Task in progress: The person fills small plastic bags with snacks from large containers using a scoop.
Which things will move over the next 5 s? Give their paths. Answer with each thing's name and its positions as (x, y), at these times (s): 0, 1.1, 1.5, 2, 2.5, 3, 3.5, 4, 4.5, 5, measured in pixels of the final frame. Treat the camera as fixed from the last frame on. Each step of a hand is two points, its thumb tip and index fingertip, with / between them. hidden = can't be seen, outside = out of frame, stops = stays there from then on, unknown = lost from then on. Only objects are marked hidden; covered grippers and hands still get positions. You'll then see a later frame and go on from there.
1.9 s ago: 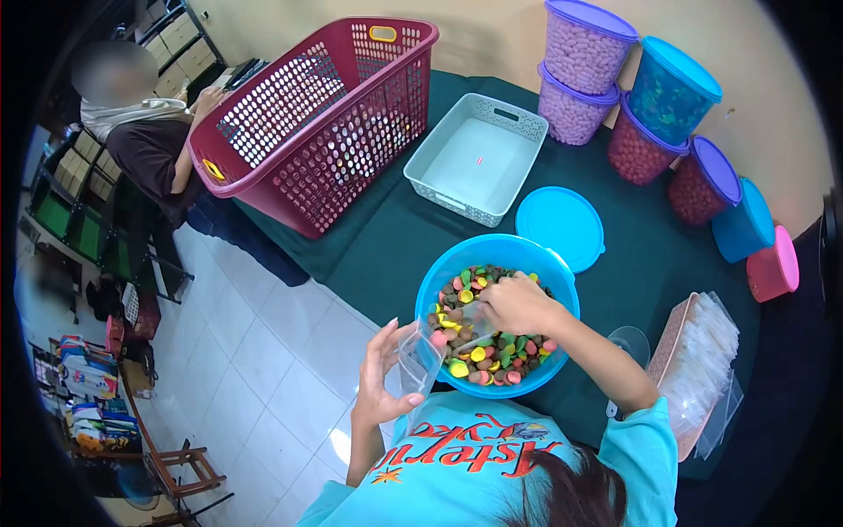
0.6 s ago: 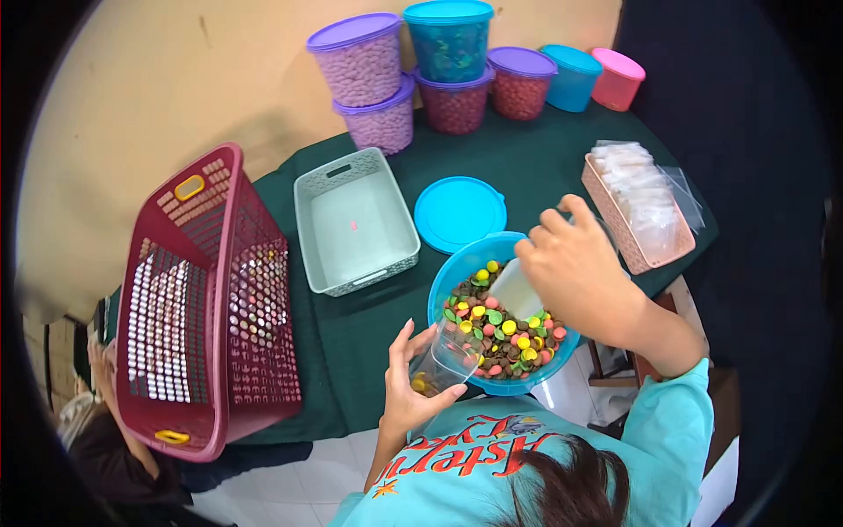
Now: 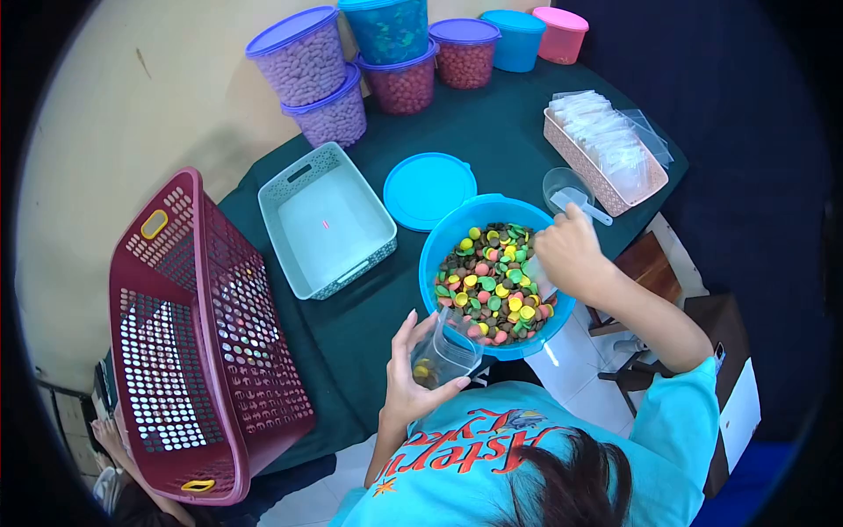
clear plastic scoop: (541, 273) (463, 255) (462, 278) (482, 286) (489, 286) (476, 244) (487, 229) (495, 286) (486, 286) (477, 286)
clear zip bag with colorful snacks: (445, 352) (452, 361) (450, 375) (461, 403) (466, 379) (470, 306) (458, 285) (452, 299) (486, 299) (519, 312)
left hand: (466, 381)/(413, 312) (494, 391)/(386, 334) (498, 387)/(399, 353) (496, 395)/(406, 399) (503, 370)/(411, 364) (506, 326)/(437, 280) (497, 311)/(425, 254) (451, 292)/(396, 255) (440, 296)/(440, 285) (469, 325)/(473, 324)
right hand: (556, 258)/(557, 259) (471, 234)/(473, 231) (468, 256)/(473, 249) (482, 269)/(485, 263) (490, 258)/(494, 256) (492, 193)/(501, 187) (533, 181)/(530, 172) (527, 261)/(523, 244) (493, 255)/(480, 261) (511, 269)/(499, 276)

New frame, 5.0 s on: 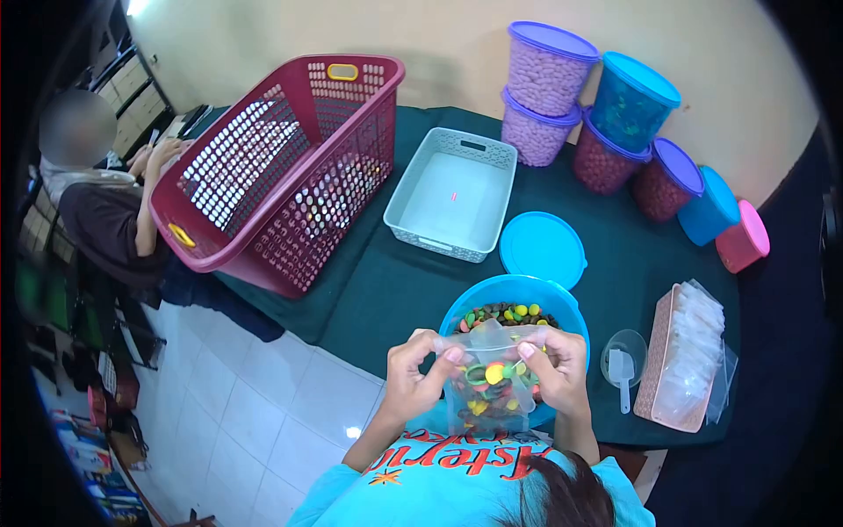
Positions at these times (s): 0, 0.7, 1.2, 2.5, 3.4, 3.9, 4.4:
clear zip bag with colorful snacks: (491, 381) (492, 390) (496, 389) (508, 413) (391, 431) (245, 286) (205, 240)
left hand: (454, 350)/(458, 353) (477, 364)/(476, 358) (501, 369)/(506, 361) (506, 383)/(504, 377) (365, 424)/(371, 418) (164, 396)/(172, 377) (206, 390)/(212, 380)
right hand: (521, 350)/(509, 345) (508, 369)/(510, 361) (515, 376)/(530, 356) (548, 390)/(548, 384) (437, 424)/(426, 413) (286, 295)/(283, 283) (270, 326)/(283, 292)

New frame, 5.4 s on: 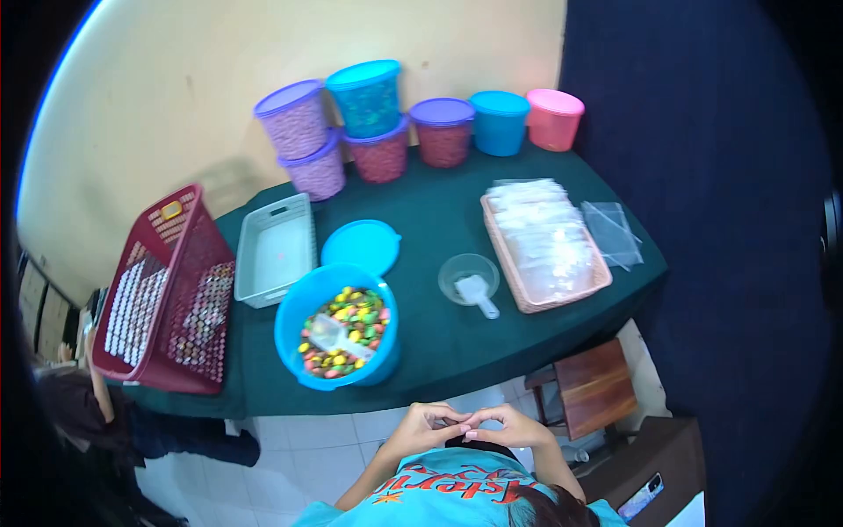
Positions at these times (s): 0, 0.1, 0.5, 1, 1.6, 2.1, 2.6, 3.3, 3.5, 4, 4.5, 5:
clear zip bag: hidden hidden hidden (564, 246) (564, 246) (572, 247) (498, 312) (347, 481) (305, 479) (271, 419) (290, 371) (313, 314)
left hand: (464, 427)/(470, 416) (499, 417)/(504, 407) (555, 367)/(560, 362) (554, 294)/(554, 284) (566, 290)/(559, 282) (562, 319)/(550, 313) (510, 375)/(472, 363) (279, 479)/(302, 438) (255, 469)/(280, 433) (245, 426)/(266, 379) (280, 387)/(299, 342) (272, 343)/(269, 320)
right hand: (469, 434)/(461, 431) (502, 423)/(493, 421) (555, 379)/(551, 374) (571, 272)/(571, 256) (576, 275)/(578, 269) (594, 246)/(597, 241) (530, 288)/(532, 281) (373, 466)/(343, 466) (359, 470)/(329, 469) (288, 394)/(259, 377) (311, 384)/(296, 376) (355, 315)/(352, 308)

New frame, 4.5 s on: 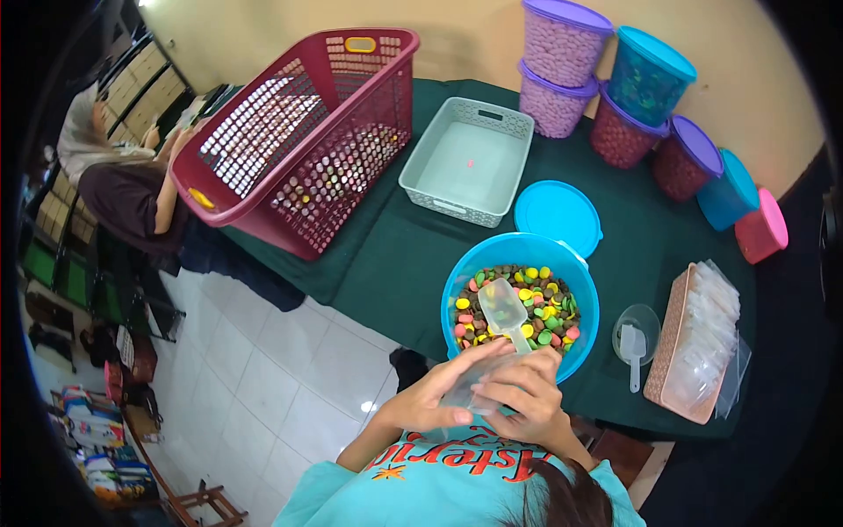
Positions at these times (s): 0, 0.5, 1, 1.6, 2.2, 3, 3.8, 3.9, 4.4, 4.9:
clear plastic scoop: (503, 308) (503, 308) (503, 308) (503, 308) (503, 308) (503, 308) (503, 308) (504, 311) (536, 304) (557, 285)
clear zip bag: (477, 382) (541, 321) (522, 304) (508, 316) (515, 301) (499, 274) (426, 324) (419, 332) (424, 320) (434, 293)
left hand: (465, 413)/(499, 339) (465, 320)/(479, 290) (451, 265)/(460, 249) (433, 307)/(442, 299) (431, 300)/(428, 276) (502, 343)/(536, 305) (438, 354)/(417, 305) (424, 355)/(406, 315) (416, 327)/(418, 295) (419, 297)/(431, 272)
right hand: (482, 397)/(480, 391) (580, 352)/(582, 342) (565, 351)/(559, 353) (565, 344)/(556, 339) (573, 336)/(566, 333) (538, 331)/(530, 326) (545, 332)/(553, 329) (524, 344)/(539, 338) (562, 314)/(567, 306) (554, 300)/(565, 287)

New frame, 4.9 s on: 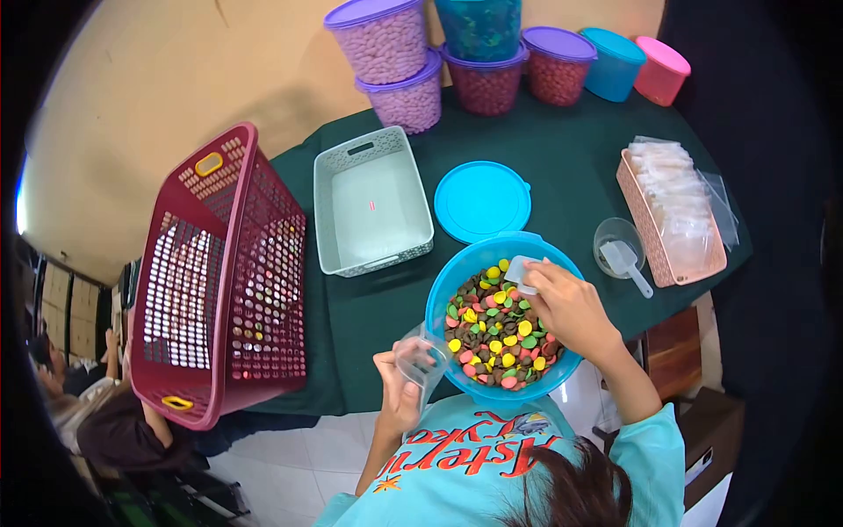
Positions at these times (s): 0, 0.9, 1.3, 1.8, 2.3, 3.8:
clear plastic scoop: (523, 274) (498, 276) (493, 282) (498, 281) (506, 300) (544, 366)
clear zip bag: (423, 365) (433, 399) (456, 421) (441, 404) (416, 385) (478, 426)
left hand: (413, 386)/(407, 350) (449, 428)/(412, 371) (491, 444)/(427, 395) (466, 440)/(424, 371) (422, 427)/(412, 346) (509, 462)/(460, 398)
right hand: (531, 296)/(533, 279) (498, 286)/(495, 271) (496, 286)/(491, 275) (498, 277)/(498, 272) (511, 281)/(515, 276) (559, 366)/(543, 366)

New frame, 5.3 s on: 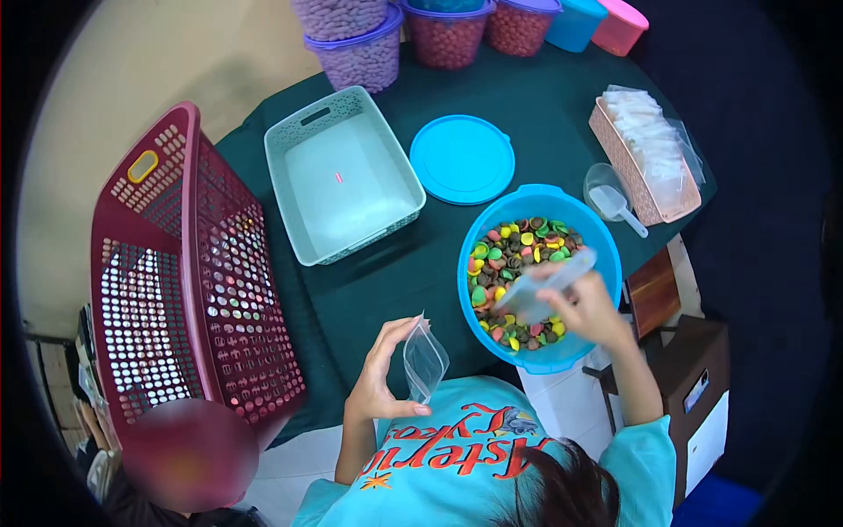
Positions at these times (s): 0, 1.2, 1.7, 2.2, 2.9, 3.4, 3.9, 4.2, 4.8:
clear plastic scoop: (532, 294) (520, 264) (565, 278) (562, 239) (534, 261) (534, 263) (528, 285) (524, 294) (523, 298)
clear zip bag: (424, 361) (450, 365) (517, 396) (546, 400) (490, 381) (415, 359) (431, 361) (441, 362) (462, 365)
left hand: (432, 417)/(417, 321) (481, 420)/(430, 324) (553, 416)/(488, 360) (583, 419)/(514, 376) (524, 421)/(464, 345) (426, 408)/(405, 315) unknown
right hand: (542, 299)/(539, 280) (539, 281)/(514, 281) (579, 286)/(561, 284) (575, 263)/(559, 256) (531, 249)/(530, 242) (543, 245)/(541, 238) (529, 270)/(527, 264) (524, 272)/(522, 268) (530, 303)/(512, 294)

